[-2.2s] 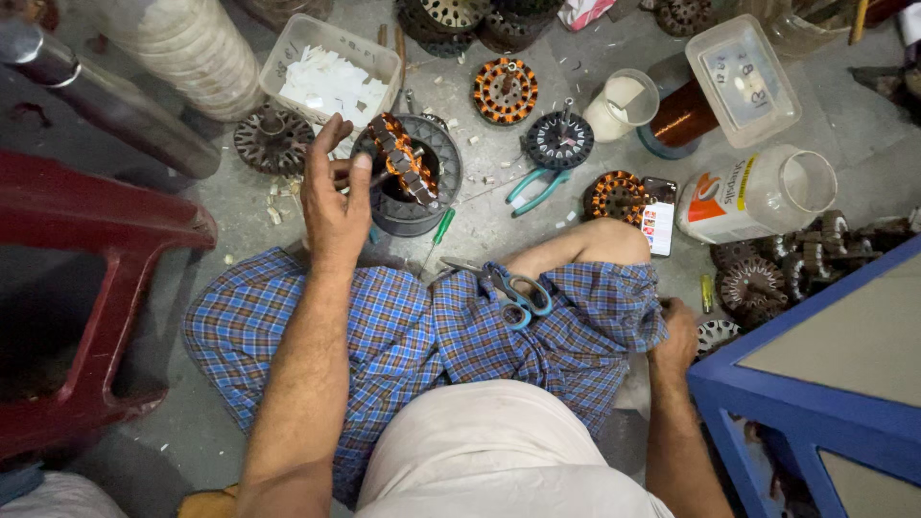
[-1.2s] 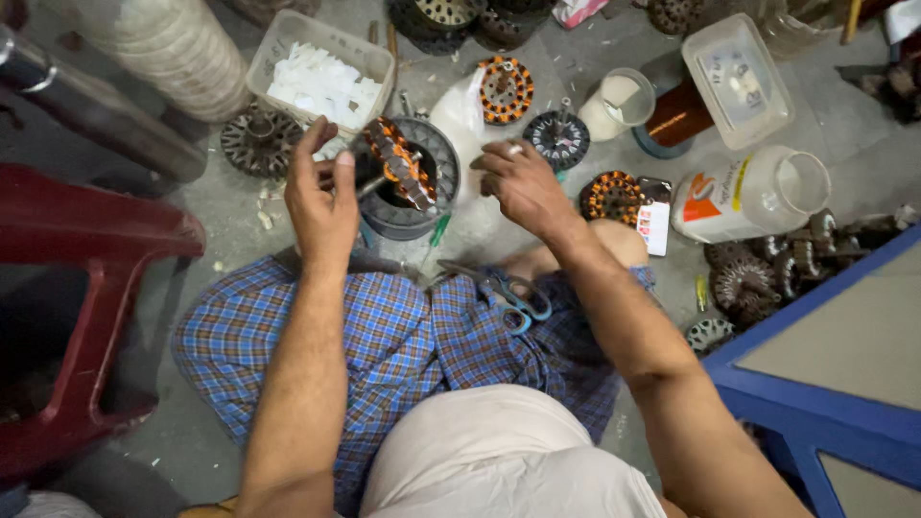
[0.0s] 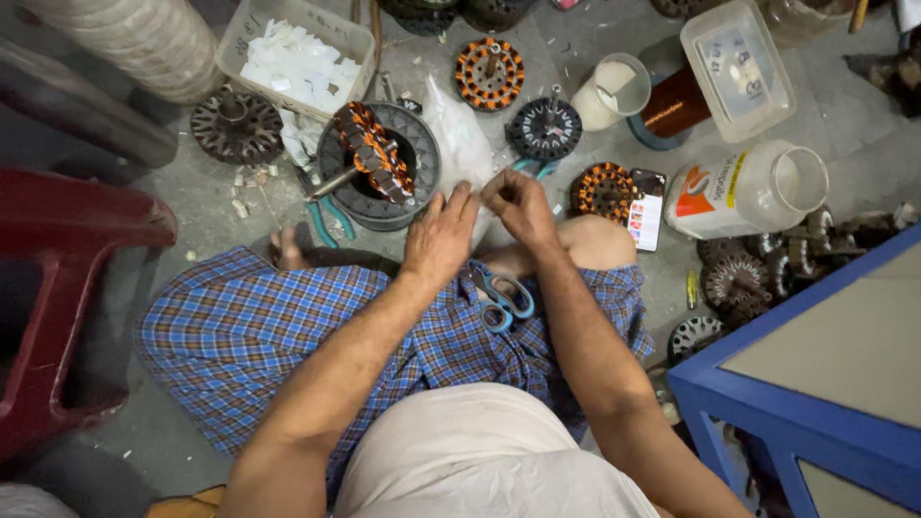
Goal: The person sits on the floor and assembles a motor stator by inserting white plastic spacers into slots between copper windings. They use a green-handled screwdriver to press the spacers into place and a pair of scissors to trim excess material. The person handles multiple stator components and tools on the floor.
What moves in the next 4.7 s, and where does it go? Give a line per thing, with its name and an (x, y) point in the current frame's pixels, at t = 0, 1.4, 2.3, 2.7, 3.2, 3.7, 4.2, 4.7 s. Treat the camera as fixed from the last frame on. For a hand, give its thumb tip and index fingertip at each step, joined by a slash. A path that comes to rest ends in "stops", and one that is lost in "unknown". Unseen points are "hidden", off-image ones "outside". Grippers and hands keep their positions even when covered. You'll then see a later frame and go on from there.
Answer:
white plastic bag of spacers: (460, 147) (455, 159) (429, 152) stops
small white plastic spacer: hidden hidden (464, 235) (437, 255) (407, 191) (394, 164) (386, 165) (386, 160)
left hand: (469, 220)/(469, 202) (452, 241)/(446, 227) (445, 238)/(456, 238) (432, 264)/(425, 255) (396, 200)/(388, 188) (365, 179)/(337, 111) stops
right hand: (487, 194)/(489, 194) (470, 192)/(472, 184) (471, 240)/(470, 224) (446, 263)/(444, 248) (419, 194)/(417, 180) (411, 171)/(405, 156) (399, 173)/(399, 165) (398, 168)/(398, 159)

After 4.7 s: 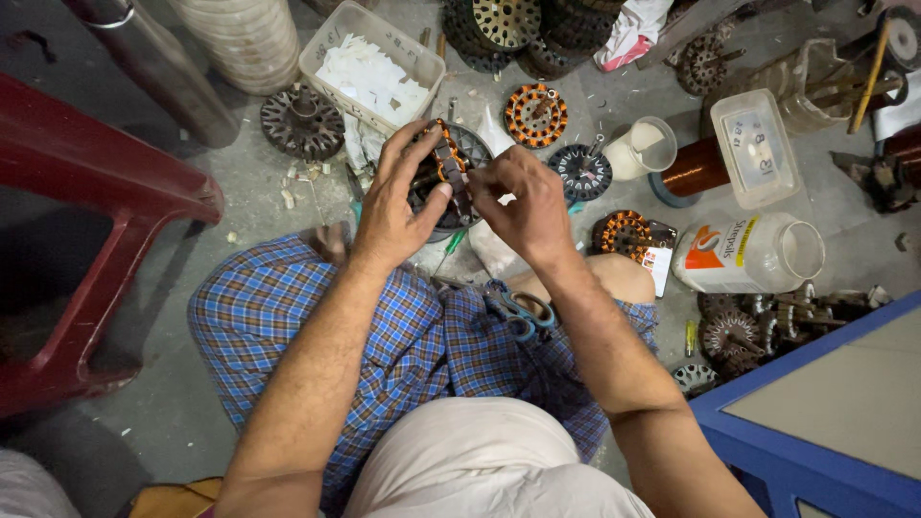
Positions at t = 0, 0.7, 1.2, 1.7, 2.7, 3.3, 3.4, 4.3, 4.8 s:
white plastic bag of spacers: (495, 245) (495, 245) (495, 245) (495, 245) (507, 190) (511, 190) (510, 189) stops
left hand: (444, 191)/(436, 129) (446, 187)/(431, 159) (447, 190)/(442, 178) (430, 182)/(429, 165) (473, 227)/(444, 117) (417, 158)/(393, 105) (412, 160)/(397, 118) (475, 231)/(472, 217) (474, 234)/(472, 219)
right hand: (474, 185)/(477, 177) (480, 174)/(478, 166) (471, 183)/(474, 176) (495, 185)/(500, 174) (507, 227)/(506, 229) (511, 221)/(512, 220) (517, 223)/(516, 219) (544, 212)/(544, 203) (488, 231)/(500, 192)

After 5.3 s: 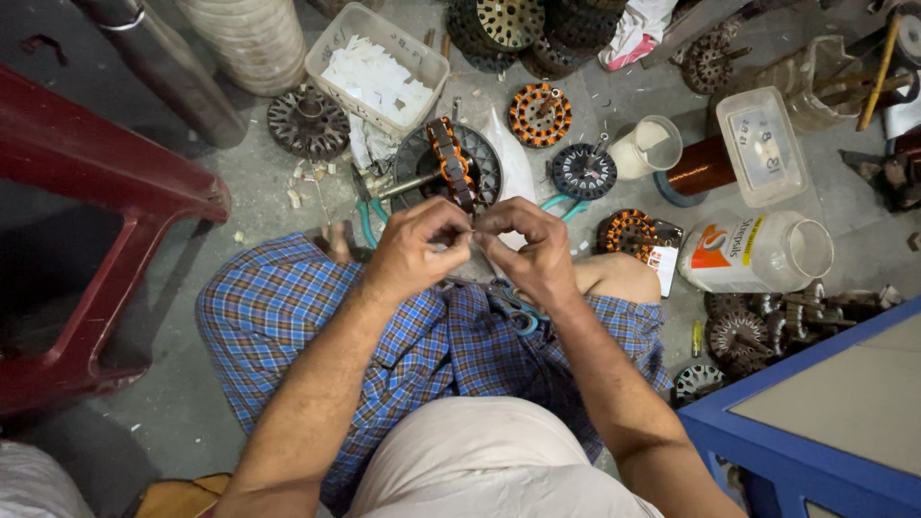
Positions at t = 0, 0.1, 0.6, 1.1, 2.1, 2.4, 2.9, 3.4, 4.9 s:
small white plastic spacer: (473, 233) (472, 234) (475, 183) (472, 177) (470, 178) (466, 177) (461, 177) (465, 182) hidden
left hand: (468, 236)/(462, 230) (470, 237)/(459, 233) (448, 186)/(434, 124) (450, 190)/(445, 126) (449, 185)/(447, 131) (449, 184)/(448, 129) (450, 192)/(442, 171) (451, 192)/(442, 173) (471, 225)/(434, 112)
right hand: (480, 237)/(482, 227) (479, 238)/(482, 230) (484, 191)/(484, 175) (481, 184)/(486, 177) (482, 186)/(481, 175) (478, 185)/(474, 174) (472, 183)/(472, 176) (476, 178)/(476, 172) (519, 214)/(515, 207)

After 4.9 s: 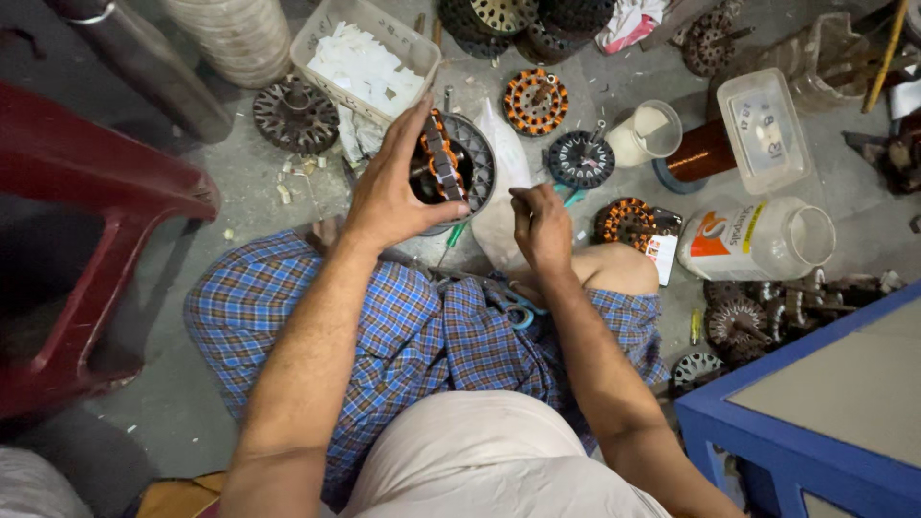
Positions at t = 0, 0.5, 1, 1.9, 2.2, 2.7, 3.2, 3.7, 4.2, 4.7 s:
white plastic bag of spacers: (502, 180) (504, 182) (504, 184) (497, 230) stops
left hand: (466, 216)/(425, 99) (456, 219)/(425, 107) (436, 195)/(427, 113) (432, 187)/(414, 160) (433, 189)/(417, 162) (432, 187)/(416, 162) (445, 189)/(404, 128) (447, 196)/(426, 127) stops
right hand: (516, 204)/(513, 197) (521, 213)/(514, 208) (509, 225)/(511, 214) (454, 152)/(452, 118) (457, 156)/(461, 105) (462, 162)/(454, 106) (459, 163)/(458, 122) (464, 162)/(471, 128) (466, 164)/(465, 126) (464, 181)/(457, 165)

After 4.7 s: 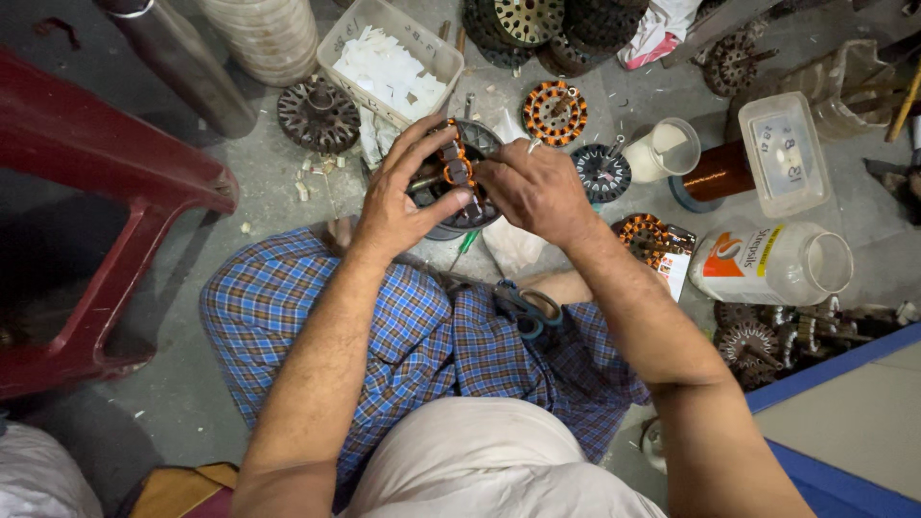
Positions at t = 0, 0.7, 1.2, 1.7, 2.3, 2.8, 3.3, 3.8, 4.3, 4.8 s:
green-handled screwdriver: (465, 248) (465, 248) (465, 248) (465, 248) (465, 248) (465, 248) (465, 248) (467, 241) (469, 242) (539, 217)
left hand: (467, 200)/(451, 131) (469, 200)/(451, 128) (469, 201)/(452, 129) (471, 196)/(452, 124) (470, 195)/(454, 125) (467, 197)/(452, 127) (466, 198)/(458, 131) (462, 217)/(464, 172) (468, 217)/(469, 175) (470, 216)/(472, 166)
right hand: (486, 186)/(479, 170) (490, 152)/(498, 169) (490, 183)/(485, 171) (484, 159)/(493, 189) (480, 194)/(479, 170) (473, 197)/(473, 177) (516, 187)/(516, 184) (458, 250)/(482, 245) (458, 248)/(476, 243) (520, 218)/(529, 203)

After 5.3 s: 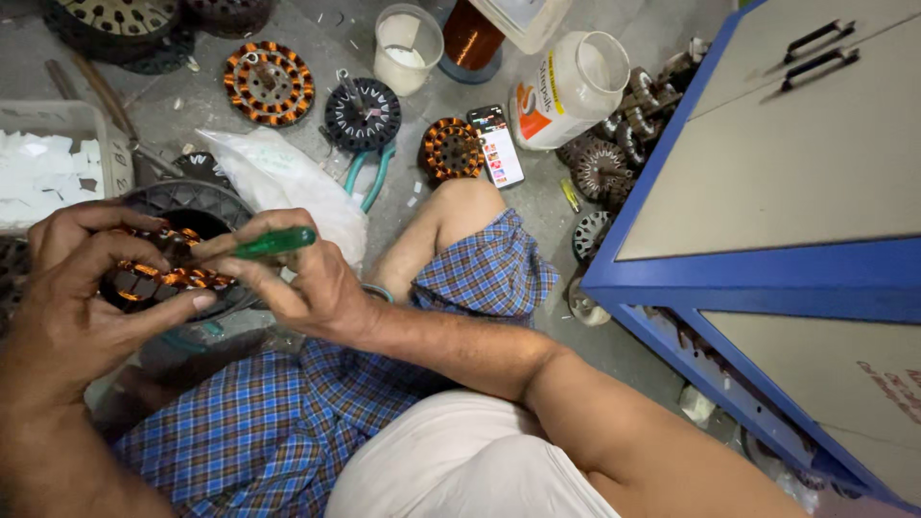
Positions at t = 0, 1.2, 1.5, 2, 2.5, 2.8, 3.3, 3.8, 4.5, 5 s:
copper-wound stator with shaft: (173, 262) (167, 263) (168, 262) (158, 262) (145, 255) (152, 253) (131, 266) (128, 261) (133, 269) (131, 272)
green-handled screwdriver: (256, 246) (240, 254) (240, 259) (183, 301) (279, 206) (308, 206) (344, 167) (345, 184) stops
left hand: (199, 312)/(155, 268) (216, 292)/(182, 255) (216, 290)/(183, 254) (227, 295)/(184, 253) (189, 270)/(148, 225) (158, 261)/(129, 219) (175, 299)/(38, 230) (211, 300)/(40, 235) (217, 310)/(52, 233) (207, 323)/(32, 244)
right hand: (233, 266)/(250, 229) (215, 262)/(229, 236) (212, 266)/(228, 243) (195, 281)/(174, 270) (271, 241)/(270, 202) (337, 222)/(317, 198) (344, 201)/(339, 187) (309, 224)/(303, 219) (318, 240)/(327, 239) (308, 241)/(316, 233)

